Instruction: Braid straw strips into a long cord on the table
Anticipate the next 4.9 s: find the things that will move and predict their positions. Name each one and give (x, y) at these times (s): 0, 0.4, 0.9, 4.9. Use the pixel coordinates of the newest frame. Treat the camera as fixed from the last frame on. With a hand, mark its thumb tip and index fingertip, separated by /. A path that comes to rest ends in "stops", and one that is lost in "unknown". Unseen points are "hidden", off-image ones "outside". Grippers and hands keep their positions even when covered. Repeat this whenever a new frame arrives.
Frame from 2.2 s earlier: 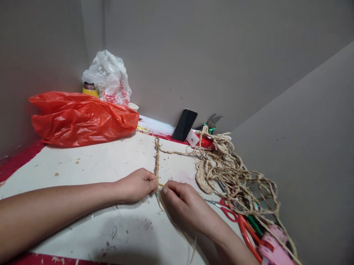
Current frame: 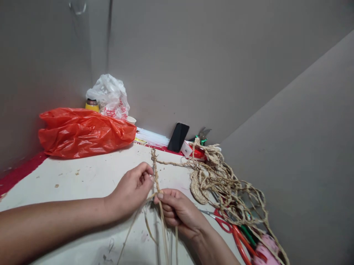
left hand: (155, 186)/(154, 189) (158, 196)/(155, 209) (160, 198)/(154, 209) unknown
right hand: (158, 194)/(159, 204) (155, 197)/(156, 208) (151, 199)/(155, 210) (87, 111)/(87, 114)

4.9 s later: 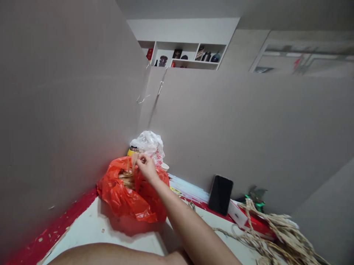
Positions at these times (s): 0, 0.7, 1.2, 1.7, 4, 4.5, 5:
long straw strip: (134, 162) (168, 176) outside outside outside outside outside
right hand: (140, 158)/(139, 159) (166, 160)/(170, 163) outside outside outside outside (247, 248)/(223, 251)

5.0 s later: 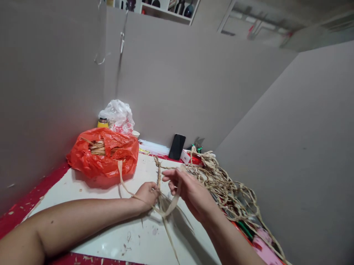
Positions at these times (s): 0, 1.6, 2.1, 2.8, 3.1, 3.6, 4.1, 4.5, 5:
braided straw cord: (159, 177) hidden (160, 182) (158, 175) (160, 175) (161, 175) (162, 173) (159, 168) (161, 187)
long straw strip: (173, 202) (143, 173) (162, 183) (180, 202) (198, 213) (155, 222) (165, 214) (165, 204) (168, 207)
wide straw strip piece: (123, 180) hidden (135, 176) (134, 177) (134, 176) (136, 176) (137, 177) (131, 170) (111, 172)
right hand: (177, 169)/(166, 175) (138, 155)/(138, 159) (161, 173)/(161, 178) (182, 199)/(175, 194) (189, 188)/(174, 194) (167, 200)/(169, 198) (170, 178)/(162, 179) (135, 177)/(137, 180) (145, 162)/(140, 168)

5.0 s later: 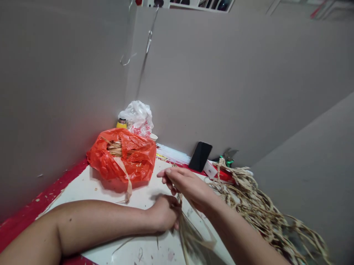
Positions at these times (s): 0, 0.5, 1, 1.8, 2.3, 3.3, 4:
braided straw cord: (180, 200) (181, 187) (182, 188) (184, 187) (183, 187) (181, 188) (182, 172)
long straw strip: (191, 232) (196, 250) (179, 249) (167, 252) (164, 250) (190, 238) (190, 250)
left hand: (179, 211)/(182, 214) (182, 204)/(180, 209) (184, 203)/(180, 209) (187, 203)/(181, 208) (184, 203)/(180, 207) (184, 202)/(178, 206) (185, 204)/(178, 210)
right hand: (164, 170)/(157, 176) (190, 223)/(186, 212) (185, 222)/(185, 225) (178, 219)/(181, 225) (179, 222)/(183, 228) (251, 248)/(244, 233) (173, 178)/(168, 172)

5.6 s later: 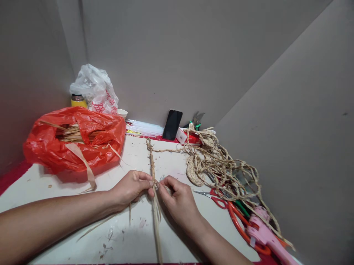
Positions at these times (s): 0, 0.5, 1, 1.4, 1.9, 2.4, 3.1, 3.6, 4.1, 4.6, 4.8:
long straw strip: (156, 225) (158, 218) (157, 205) (153, 216) (149, 218) (128, 220) (112, 241) (117, 219) (152, 232) (153, 232) (154, 229)
left hand: (156, 182)/(155, 185) (154, 182)/(153, 182) (156, 182)/(154, 185) (155, 181)/(152, 182) (157, 182)/(151, 179) (156, 184)/(152, 185) (152, 192)/(154, 190) (149, 178)/(152, 181) (156, 188)/(155, 195) (154, 186)/(153, 196) (156, 187)/(150, 195)
right hand: (159, 184)/(161, 193) (158, 183)/(158, 197) (152, 188)/(151, 202) (145, 188)/(147, 208) (151, 181)/(153, 193) (154, 182)/(156, 195) (151, 185)/(158, 198) (154, 187)/(157, 195) (154, 188)/(156, 196) (152, 188)/(155, 199) (152, 190)/(160, 202)

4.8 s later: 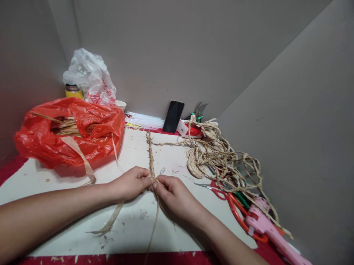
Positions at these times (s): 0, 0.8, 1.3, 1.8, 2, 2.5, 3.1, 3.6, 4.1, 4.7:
left hand: (156, 180)/(150, 188) (157, 183)/(151, 190) (161, 184)/(153, 190) (152, 185)/(153, 197) (154, 187)/(153, 200) (157, 197)/(155, 198) (152, 182)/(154, 194) (155, 184)/(149, 191) (155, 185)/(149, 192) (161, 187)/(152, 190)
right hand: (152, 183)/(160, 195) (149, 200)/(151, 216) (155, 177)/(155, 190) (152, 179)/(156, 196) (152, 180)/(160, 197) (151, 184)/(155, 194) (153, 186)/(155, 196) (156, 187)/(159, 198) (149, 198)/(152, 211) (153, 179)/(156, 194)

